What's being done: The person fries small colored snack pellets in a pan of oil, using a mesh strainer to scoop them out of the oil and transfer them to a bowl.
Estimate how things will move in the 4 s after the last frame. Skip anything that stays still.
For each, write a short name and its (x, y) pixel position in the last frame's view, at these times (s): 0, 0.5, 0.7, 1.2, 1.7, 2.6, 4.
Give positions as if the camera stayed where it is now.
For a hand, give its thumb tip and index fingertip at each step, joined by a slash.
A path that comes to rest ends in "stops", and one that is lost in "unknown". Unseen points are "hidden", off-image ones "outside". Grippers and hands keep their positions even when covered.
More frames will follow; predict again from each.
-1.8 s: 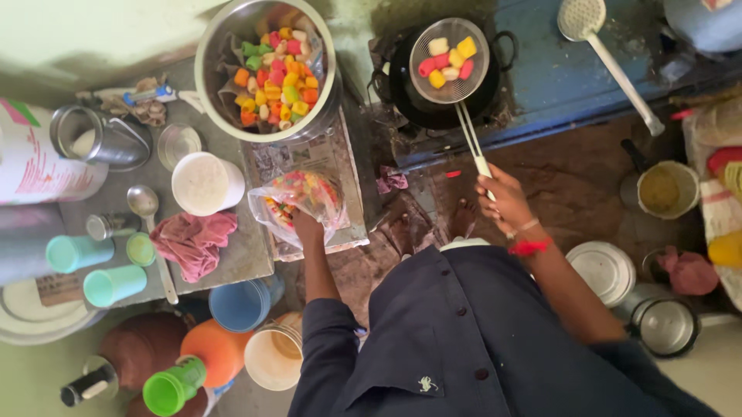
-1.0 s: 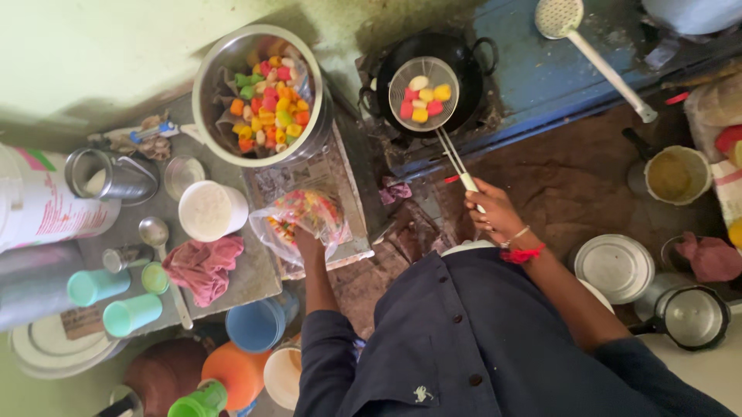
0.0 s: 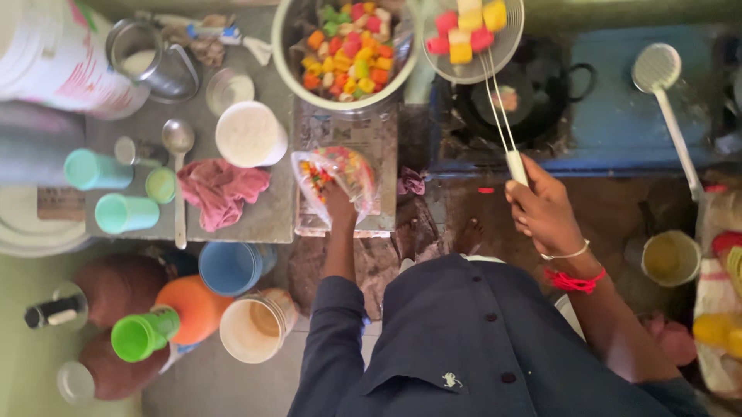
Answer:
wire mesh strainer with white handle: (473, 32) (426, 13) (467, 19) (553, 82) (519, 94) (507, 100) (527, 79)
batch of orange, pink, yellow and green snacks: (504, 100) (504, 100) (504, 100) (504, 100) (504, 100) (489, 96) (521, 83)
left hand: (344, 190)/(335, 178) (348, 202)/(334, 180) (349, 205)/(336, 181) (353, 199)/(344, 181) (354, 197)/(344, 180) (356, 196)/(341, 182) (329, 176)/(333, 182)
right hand: (507, 188)/(506, 156) (439, 103)/(452, 65) (491, 142)/(497, 111) (545, 186)/(562, 165) (524, 200)/(541, 174) (502, 185)/(503, 186) (530, 204)/(526, 186)

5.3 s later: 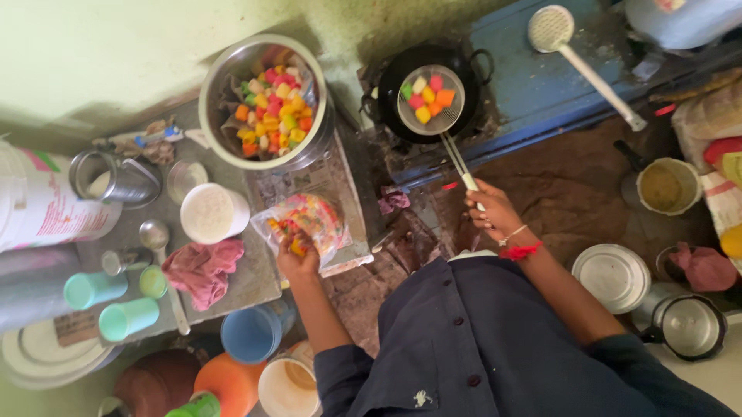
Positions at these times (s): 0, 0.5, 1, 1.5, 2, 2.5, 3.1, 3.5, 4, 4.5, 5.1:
wire mesh strainer with white handle: (431, 101) (439, 79) (450, 68) (466, 66) (448, 74) (439, 77) (443, 84) (435, 75) (441, 78) (443, 80) (398, 65)
batch of orange, pink, yellow and green snacks: (428, 97) (440, 76) (455, 66) (472, 62) (453, 71) (443, 72) (442, 81) (434, 74) (439, 78) (438, 82) (394, 64)
batch of mostly yellow snack pellets: (294, 241) (299, 232) hidden hidden hidden hidden hidden hidden hidden hidden (420, 103)
handful of multicolored snack pellets: hidden hidden hidden hidden hidden hidden hidden (291, 230) (297, 237) (297, 237) (301, 244)
left hand: (284, 236)/(289, 227) (283, 217)/(291, 214) (390, 145)/(390, 149) (442, 127)/(426, 122) (337, 231)/(338, 235) (308, 220)/(297, 213) (317, 220)/(313, 224) (286, 216)/(288, 219) (283, 226)/(289, 227) (278, 229)/(286, 232) (284, 234)/(290, 237)
right hand: (470, 194)/(462, 181) (477, 189)/(471, 173) (492, 178)/(484, 161) (510, 180)/(501, 164) (489, 188)/(481, 173) (481, 189)/(475, 174) (478, 193)/(471, 179) (476, 192)/(469, 175) (482, 183)/(476, 170) (479, 182)/(473, 172) (462, 178)/(455, 155)

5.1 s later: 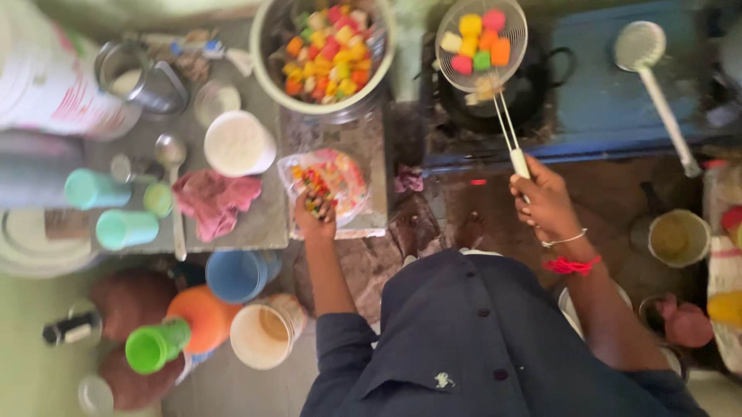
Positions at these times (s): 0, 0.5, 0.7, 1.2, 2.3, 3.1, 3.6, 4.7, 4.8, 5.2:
wire mesh strainer with white handle: (481, 44) (339, 44) (376, 13) (544, 67) (492, 91) (518, 81) (490, 90) (495, 83) (507, 82) (520, 47)
batch of orange, pink, yellow and green snacks: (477, 42) (331, 49) hidden hidden hidden hidden hidden hidden hidden hidden
batch of mostly yellow snack pellets: (486, 90) (486, 90) (486, 90) (486, 90) (484, 89) (485, 95) (479, 86) (491, 85) (498, 86) (517, 43)
handful of multicolored snack pellets: (318, 205) (315, 222) (318, 222) (342, 204) (339, 208) (345, 208) (334, 217) (342, 208) (349, 205) (381, 198)
left hand: (303, 190)/(309, 196) (305, 207)/(312, 212) (307, 207)/(314, 211) (331, 188)/(337, 195) (326, 192)/(331, 200) (334, 192)/(339, 199) (323, 201)/(328, 209) (329, 190)/(336, 193) (334, 188)/(341, 192) (369, 179)/(377, 191)
right hand: (511, 179)/(509, 154) (403, 145)/(406, 110) (438, 131)/(439, 100) (550, 171)/(567, 147) (496, 189)/(494, 177) (513, 185)/(531, 162) (495, 177)/(496, 176) (507, 190)/(504, 173) (508, 190)/(506, 173) (523, 184)/(519, 164)

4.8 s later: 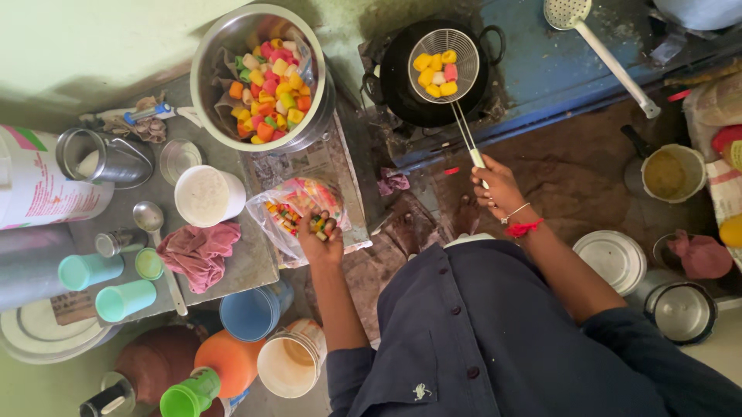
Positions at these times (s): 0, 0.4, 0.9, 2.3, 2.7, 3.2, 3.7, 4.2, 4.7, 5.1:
wire mesh strainer with white handle: (444, 67) (442, 33) (437, 81) (481, 37) (466, 41) (443, 56) (452, 77) (450, 53) (444, 62) (453, 47)
batch of mostly yellow snack pellets: (436, 73) (438, 29) (434, 81) (481, 33) (466, 37) (444, 46) (450, 71) (446, 52) (441, 62) (445, 43)
handful of multicolored snack pellets: (321, 227) (348, 214) (357, 226) hidden (429, 82) stops
left hand: (307, 212)/(315, 214) (336, 195)/(348, 205) (351, 205)/(358, 214) (444, 113)/(440, 117) (395, 135)/(394, 133) (348, 215)/(354, 212) (309, 217)/(300, 214) (330, 227)/(302, 209) (285, 206)/(293, 205) (293, 212)/(299, 205)
right hand: (474, 172)/(469, 154) (483, 164)/(476, 144) (476, 178)/(470, 164) (530, 158)/(521, 141) (517, 158)/(507, 141) (493, 167)/(485, 152) (494, 178)/(488, 162) (489, 181)/(484, 160) (484, 183)/(477, 165) (492, 175)/(486, 156)

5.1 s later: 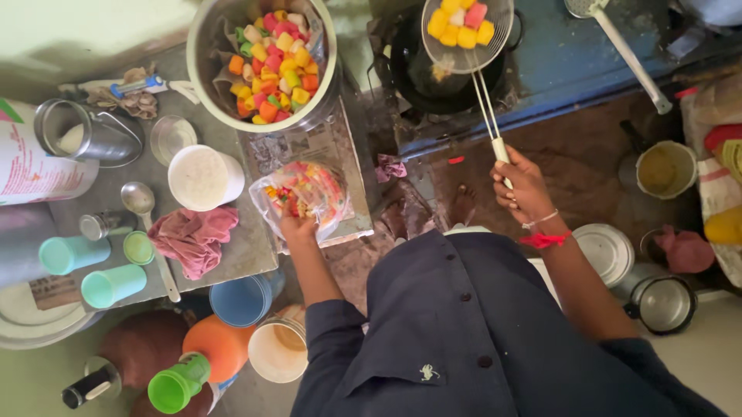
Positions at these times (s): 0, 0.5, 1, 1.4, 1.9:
wire mesh strainer with white handle: (467, 28) (457, 44) (458, 54) (346, 13) (406, 31)
batch of mostly yellow snack pellets: (460, 22) (455, 44) (455, 55) (340, 11) hidden
handful of raw colored snack pellets: (294, 208) (298, 211) (297, 209) (300, 206) (311, 222)
left hand: (287, 194)/(293, 187) (283, 198)/(291, 201) (281, 198)/(288, 198) (281, 198)/(291, 200) (291, 210)/(300, 212)
right hand: (499, 165)/(492, 145) (495, 165)/(489, 146) (487, 167)/(481, 148) (427, 140)/(423, 107) (429, 108)/(431, 74)

